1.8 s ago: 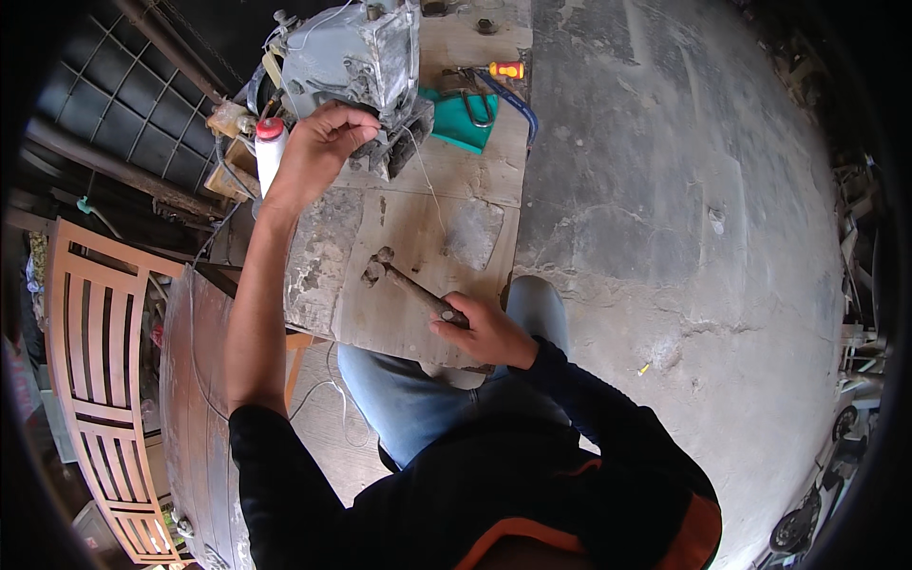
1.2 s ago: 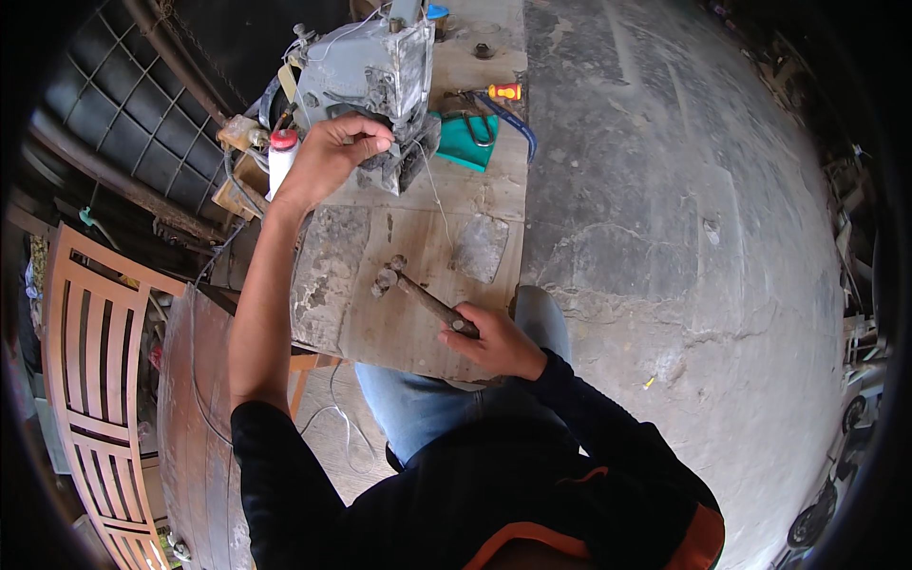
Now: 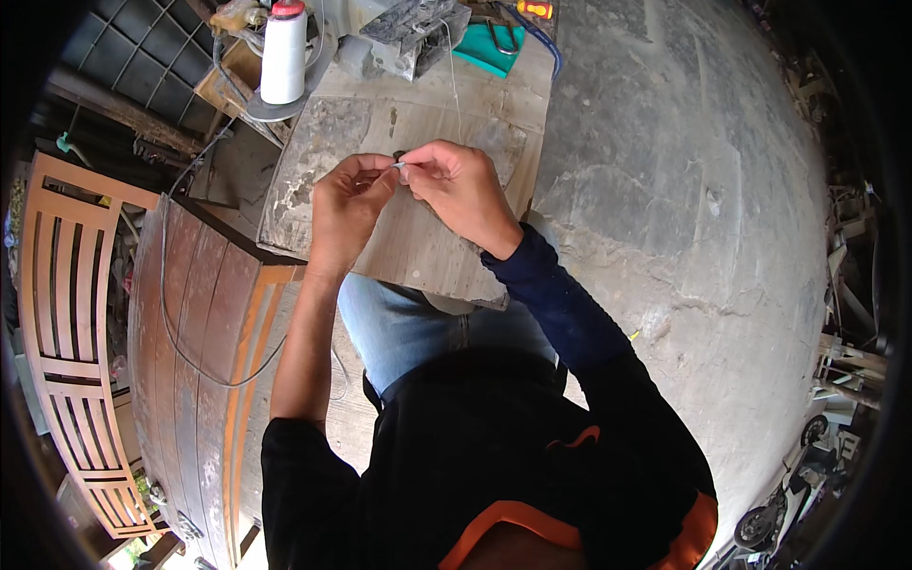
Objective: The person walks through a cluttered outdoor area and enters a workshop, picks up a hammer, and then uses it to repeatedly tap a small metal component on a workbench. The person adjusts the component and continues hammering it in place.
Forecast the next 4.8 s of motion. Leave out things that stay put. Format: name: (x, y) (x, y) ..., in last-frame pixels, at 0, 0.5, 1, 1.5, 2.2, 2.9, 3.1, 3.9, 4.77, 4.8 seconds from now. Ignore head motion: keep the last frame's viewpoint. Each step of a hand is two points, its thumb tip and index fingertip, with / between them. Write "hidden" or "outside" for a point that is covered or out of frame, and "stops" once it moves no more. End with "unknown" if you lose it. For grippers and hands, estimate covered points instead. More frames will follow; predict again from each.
wooden-handled hammer: (400, 154) (400, 154) (400, 154) (400, 154) (400, 154) (400, 154) (400, 154) (400, 154) (436, 210) (437, 210)
small flat metal piece: (399, 167) (402, 174) (425, 136) (425, 15) (425, 22) (423, 19) (426, 15) (424, 21) stops
left hand: (393, 171)/(393, 164) (395, 179)/(392, 175) (349, 162)/(341, 151) (400, 18)/(405, 7) (411, 24)/(413, 16) (407, 23)/(408, 17) (410, 21)/(416, 13) (417, 24)/(416, 20) stops
right hand: (409, 170)/(406, 165) (410, 175)/(413, 168) (428, 136)/(427, 128) (436, 15)/(438, 12) (433, 24)/(434, 23) (434, 23)/(437, 21) (434, 25)/(438, 21) (432, 25)/(432, 20) (445, 243)/(456, 215) (448, 241)/(459, 213)

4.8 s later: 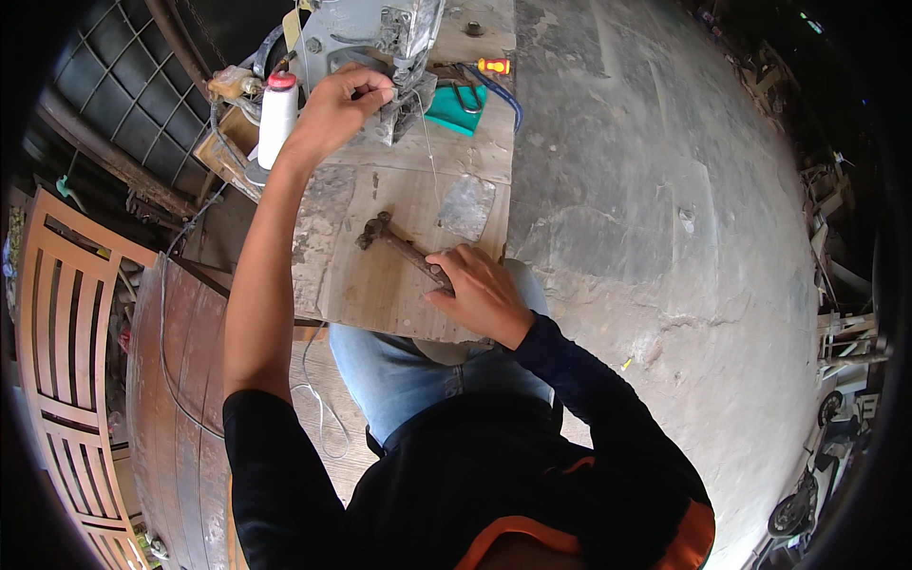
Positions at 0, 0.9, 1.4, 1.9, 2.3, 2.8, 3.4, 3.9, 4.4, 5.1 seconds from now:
wooden-handled hammer: (420, 262) (470, 100) (464, 118) (459, 119) (455, 120) (490, 94) (457, 96) (450, 94) (447, 102) (445, 100)
right hand: (433, 290)/(441, 263) (505, 140)/(511, 112) (501, 170)/(496, 145) (487, 160)/(479, 139) (484, 159)/(479, 138) (513, 142)/(515, 108) (500, 141)/(480, 109) stops

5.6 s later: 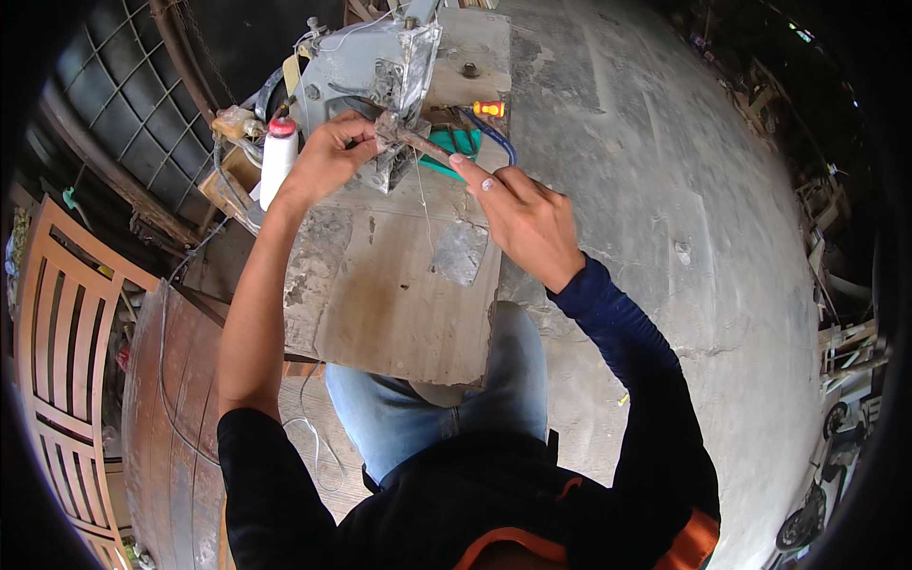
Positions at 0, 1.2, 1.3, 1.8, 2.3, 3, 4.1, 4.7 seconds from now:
wooden-handled hammer: (437, 154) (446, 140) (445, 133) (439, 151) (439, 150) (445, 136) (441, 141) (433, 133)
right hand: (484, 191)/(461, 159) (492, 189)/(466, 151) (491, 187)/(471, 149) (489, 197)/(464, 158) (486, 193)/(463, 157) (490, 186)/(467, 150) (498, 183)/(465, 142) (495, 175)/(463, 135)

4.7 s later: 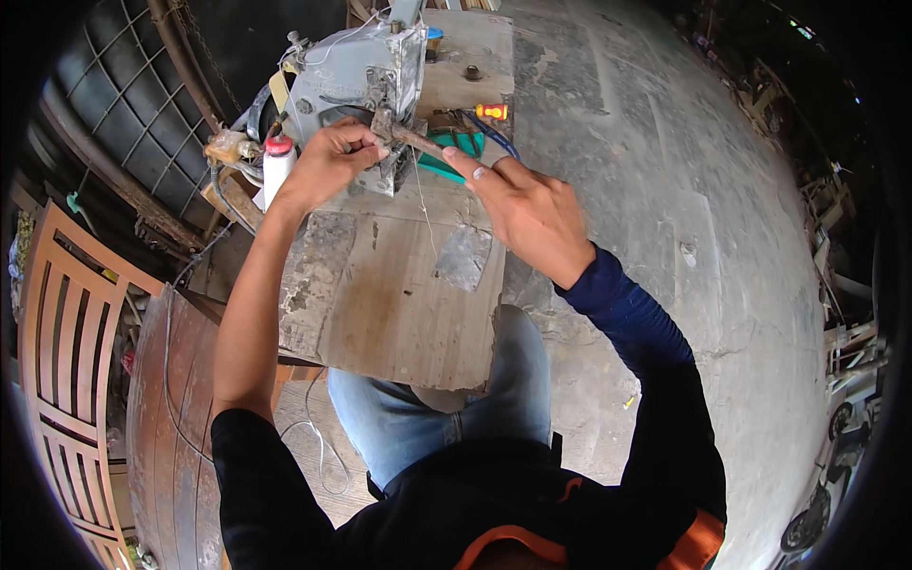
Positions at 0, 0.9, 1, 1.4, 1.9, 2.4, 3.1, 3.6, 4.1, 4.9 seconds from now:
wooden-handled hammer: (432, 150) (440, 138) (446, 148) (468, 265) (418, 314) (427, 317) stops
left hand: (386, 155)/(385, 152) (392, 148)/(391, 147) (392, 147)/(392, 146) (388, 152)/(389, 152) (383, 153)/(385, 148) (380, 163)/(383, 157) (374, 178)/(381, 166) (380, 174)/(381, 159) (375, 168)/(372, 162) (373, 162)/(378, 154)
right hand: (495, 189)/(462, 150) (498, 183)/(468, 145) (500, 186)/(472, 148) (489, 291)/(486, 262) (435, 329)/(435, 310) (403, 166)/(414, 163) (396, 165)/(396, 154) (409, 174)/(408, 160) (398, 180)/(403, 163) (387, 167)/(387, 160)

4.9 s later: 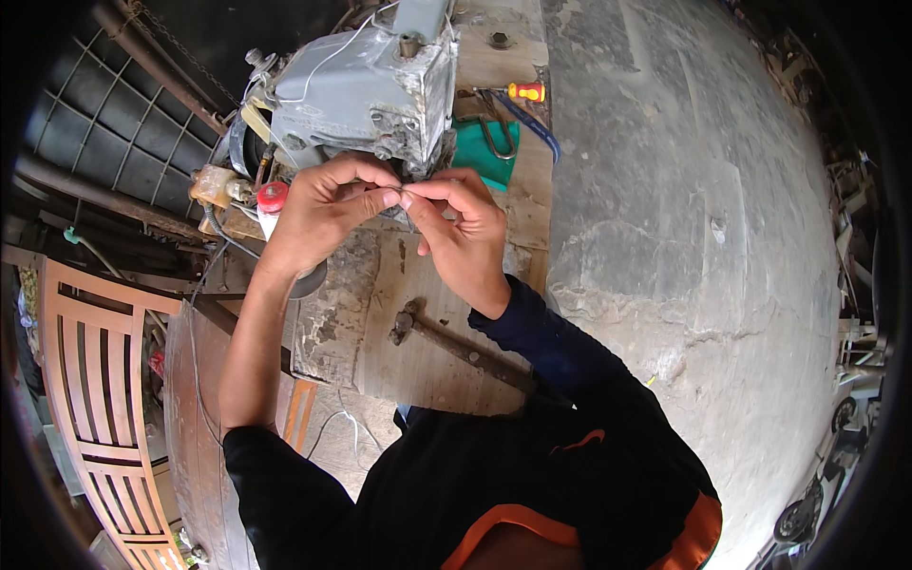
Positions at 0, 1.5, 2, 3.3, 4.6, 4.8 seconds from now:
wooden-handled hammer: (460, 351) (460, 351) (456, 339) (476, 177) (514, 200) (510, 195)
small flat metal piece: (400, 192) (412, 193) (424, 179) stops
left hand: (389, 197)/(395, 183) (397, 195)/(400, 186) (411, 183)/(411, 176) (413, 185)/(416, 172) (396, 195)/(401, 183) (406, 196)/(405, 185)
right hand: (407, 201)/(406, 192) (423, 235)/(428, 227) (464, 353)/(471, 329) (530, 211)/(507, 170) (547, 229)/(534, 192) (543, 228)/(535, 192)

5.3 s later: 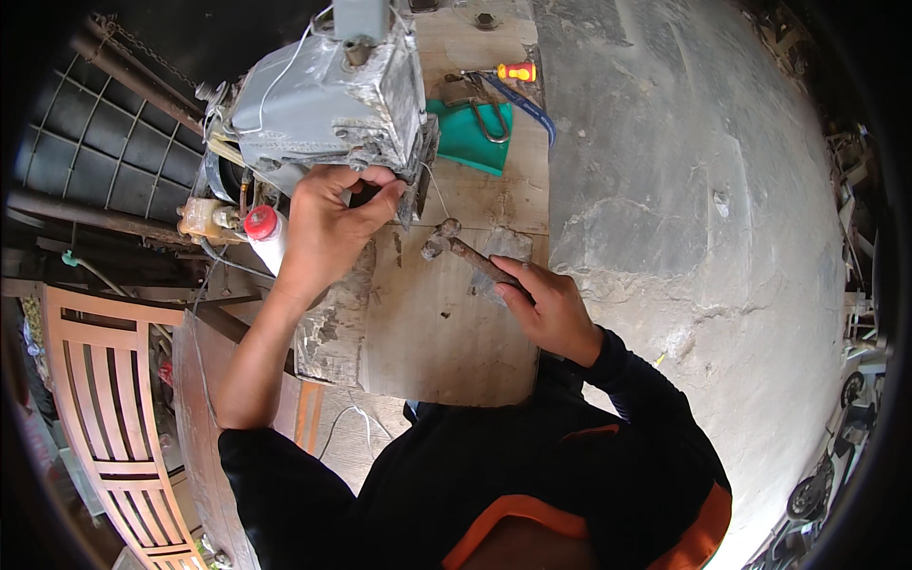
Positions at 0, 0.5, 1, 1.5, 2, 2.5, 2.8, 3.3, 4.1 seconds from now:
wooden-handled hammer: (484, 265) (482, 267) (490, 254) (484, 253) (469, 183) (469, 183) (469, 183) (479, 266) (550, 178)
right hand: (503, 289)/(500, 258) (494, 294)/(493, 264) (502, 284)/(503, 253) (497, 282)/(491, 254) (412, 227)/(420, 203) (413, 223)/(419, 204) (417, 202)/(412, 207) (484, 304)/(480, 272) (597, 220)/(589, 180)

